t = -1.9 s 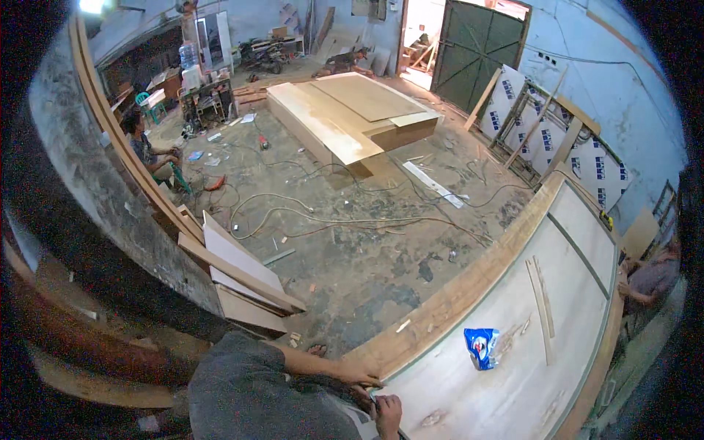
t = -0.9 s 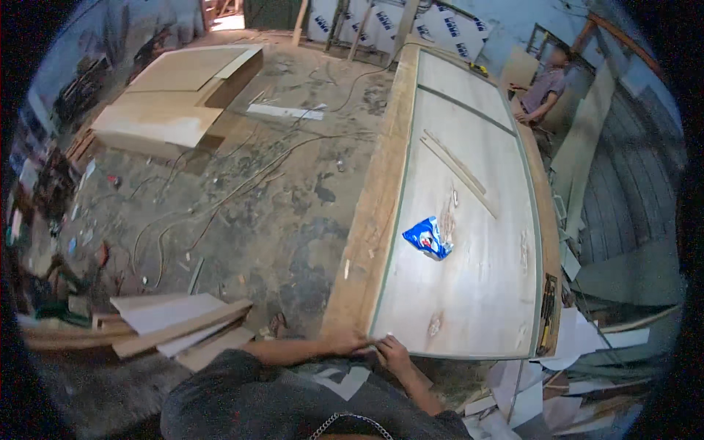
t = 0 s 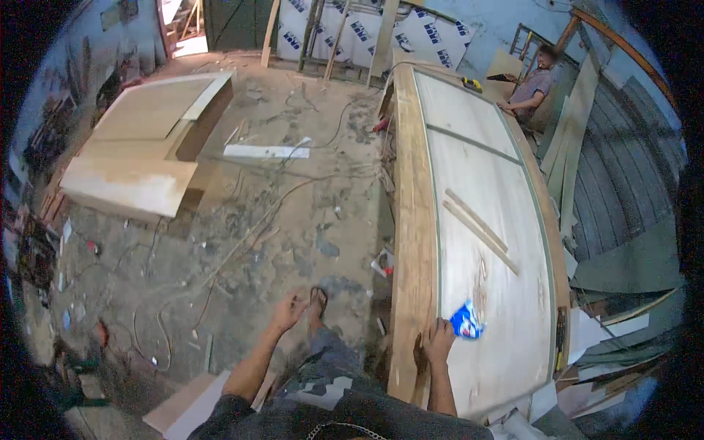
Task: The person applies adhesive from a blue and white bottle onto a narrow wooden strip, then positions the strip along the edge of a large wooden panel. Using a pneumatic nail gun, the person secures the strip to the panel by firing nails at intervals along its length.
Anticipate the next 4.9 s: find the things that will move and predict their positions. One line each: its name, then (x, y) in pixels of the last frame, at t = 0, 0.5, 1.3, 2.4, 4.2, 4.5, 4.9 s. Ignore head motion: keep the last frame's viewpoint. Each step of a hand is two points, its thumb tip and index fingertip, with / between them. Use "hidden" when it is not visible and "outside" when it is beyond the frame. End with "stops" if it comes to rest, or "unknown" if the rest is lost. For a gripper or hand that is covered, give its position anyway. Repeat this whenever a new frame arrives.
yellow and black pneumatic nail gun: (471, 84) (471, 84) (471, 84) (471, 84) (433, 67) (404, 91) (370, 120)
left hand: (305, 303)/(299, 286) (245, 302)/(247, 308) (336, 93)/(336, 98) (388, 75)/(382, 78) (406, 86)/(406, 89) (407, 82)/(409, 85) (405, 83)/(409, 83)
right hand: (426, 330)/(440, 315) (394, 203)/(410, 195) (385, 181)/(394, 190) (464, 96)/(468, 99) (427, 74)/(426, 86) (386, 99)/(385, 110) (350, 127)/(350, 136)

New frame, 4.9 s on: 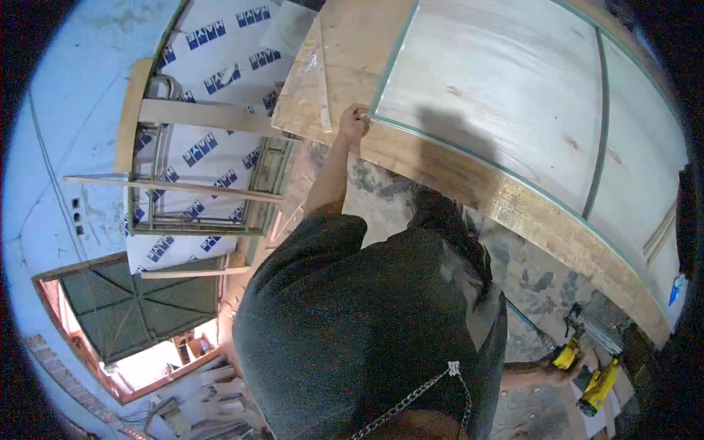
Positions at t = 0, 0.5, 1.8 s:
yellow and black pneumatic nail gun: (590, 364) (539, 386) (580, 400)
left hand: (365, 115)/(365, 105) (466, 113)/(467, 116) (636, 327)/(636, 322)
right hand: (558, 352)/(559, 344) (534, 379)/(533, 379) (583, 400)/(577, 405)

